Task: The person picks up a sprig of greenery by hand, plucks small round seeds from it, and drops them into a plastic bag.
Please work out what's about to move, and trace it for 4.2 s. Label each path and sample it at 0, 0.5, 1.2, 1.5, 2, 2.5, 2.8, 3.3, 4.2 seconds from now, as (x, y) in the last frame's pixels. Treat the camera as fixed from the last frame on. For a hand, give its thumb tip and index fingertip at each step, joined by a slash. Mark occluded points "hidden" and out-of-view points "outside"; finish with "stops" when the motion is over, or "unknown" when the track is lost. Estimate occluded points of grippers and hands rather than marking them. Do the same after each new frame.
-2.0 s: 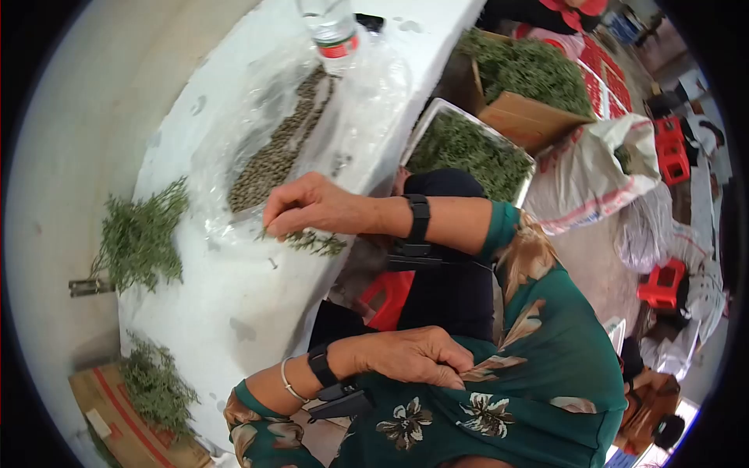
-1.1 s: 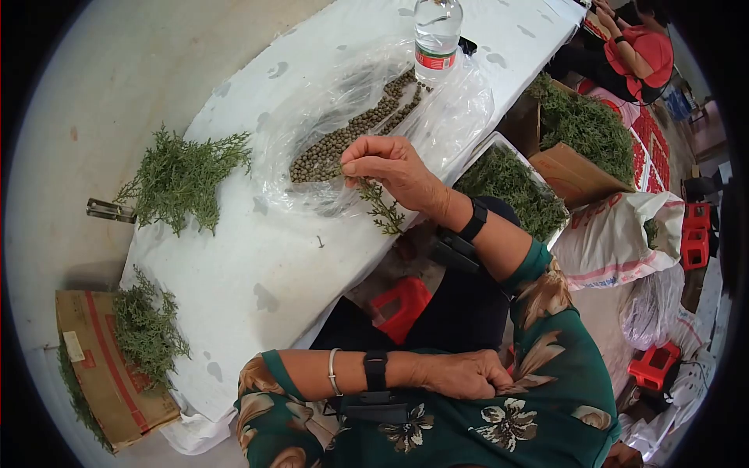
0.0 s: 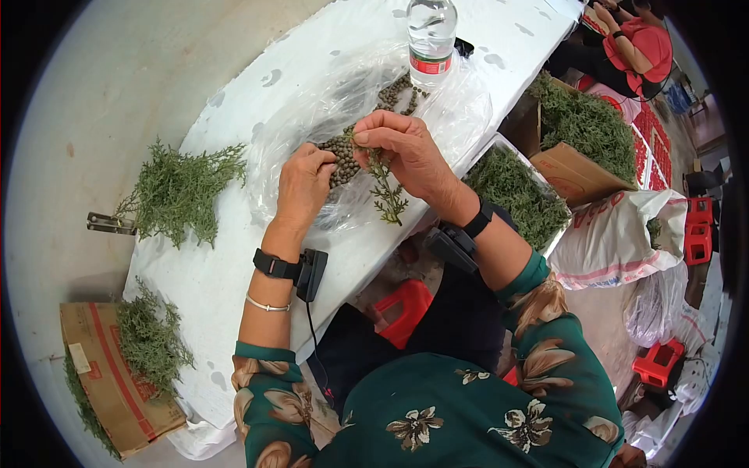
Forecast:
green cypress sprig: (383, 187) (361, 201) (316, 216) (318, 217) (323, 218) (320, 217) (322, 218) (326, 219) (331, 221)
left hand: (333, 167)/(333, 160) (307, 178)/(306, 174) (262, 191)/(269, 180) (270, 193)/(274, 182) (273, 193)/(277, 182) (267, 195)/(271, 184) (270, 197)/(273, 185) (274, 196)/(278, 185) (278, 196)/(281, 184)
right hand: (365, 136)/(359, 136) (336, 162)/(333, 164) (290, 181)/(284, 176) (289, 187)/(288, 186) (296, 185)/(292, 183) (290, 187)/(285, 183) (294, 187)/(291, 184) (294, 187)/(292, 183) (301, 187)/(299, 183)

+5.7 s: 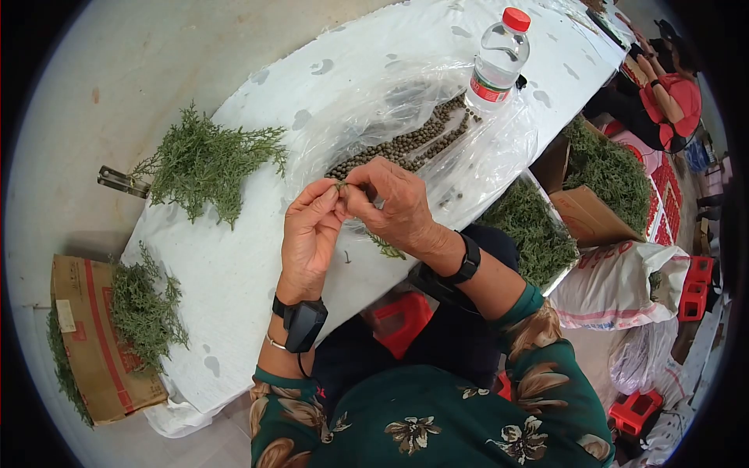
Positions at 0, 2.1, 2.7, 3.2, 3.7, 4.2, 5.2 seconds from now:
green cypress sprig: (379, 241) (377, 235) (378, 231) (376, 232) (363, 235) (150, 305) hidden
left hand: (327, 191)/(331, 180) (338, 194)/(342, 184) (333, 190)/(335, 180) (333, 191)/(336, 179) (345, 197)/(343, 175) (126, 306)/(121, 298) (170, 166)/(177, 167)

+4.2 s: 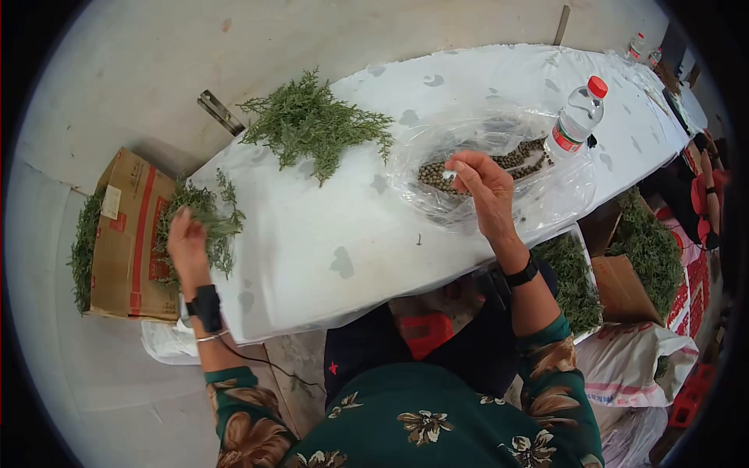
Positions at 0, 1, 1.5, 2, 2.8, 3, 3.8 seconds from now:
green cypress sprig: hidden hidden hidden (346, 221) (440, 224) (446, 232) (465, 240)
bunch of green cypress sprigs: (310, 123) (323, 125) (346, 135) (340, 145) stops
left hand: (190, 213)/(186, 205) (278, 114)/(281, 118) (334, 160)/(348, 171) (346, 248)/(345, 225) (393, 214)/(393, 194) (429, 197)/(432, 186) (449, 196)/(448, 192)
right hand: (461, 164)/(454, 159) (470, 175)/(466, 172) (430, 183)/(427, 180) (396, 222)/(393, 219) (454, 199)/(451, 206) (457, 206)/(453, 214) (469, 195)/(464, 193)

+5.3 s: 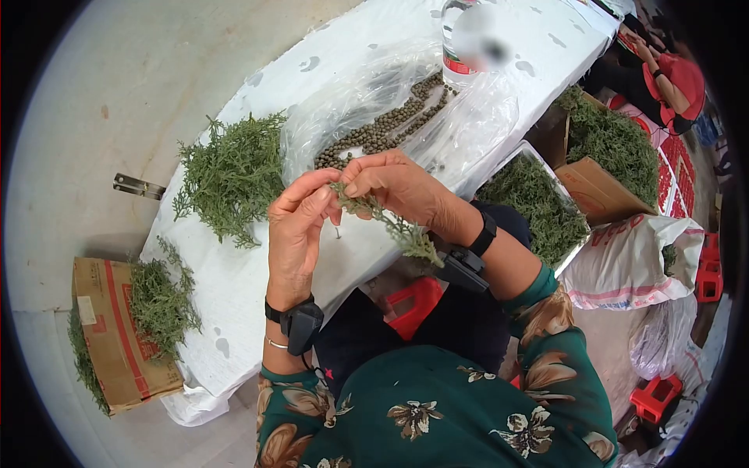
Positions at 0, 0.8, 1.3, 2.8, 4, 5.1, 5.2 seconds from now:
green cypress sprig: (392, 223) (418, 221) (412, 196) (398, 202) (388, 197) (391, 220) (391, 221)
left hand: (322, 187)/(333, 174) (335, 171)/(340, 168) (345, 169)/(345, 159) (334, 182)/(335, 178) (322, 164)/(330, 154) stops
right hand: (354, 187)/(349, 190) (361, 175)/(358, 169) (369, 150)/(367, 150) (356, 163)/(354, 163) (354, 157)/(350, 158) (352, 167)/(351, 166) (352, 167)/(351, 166)

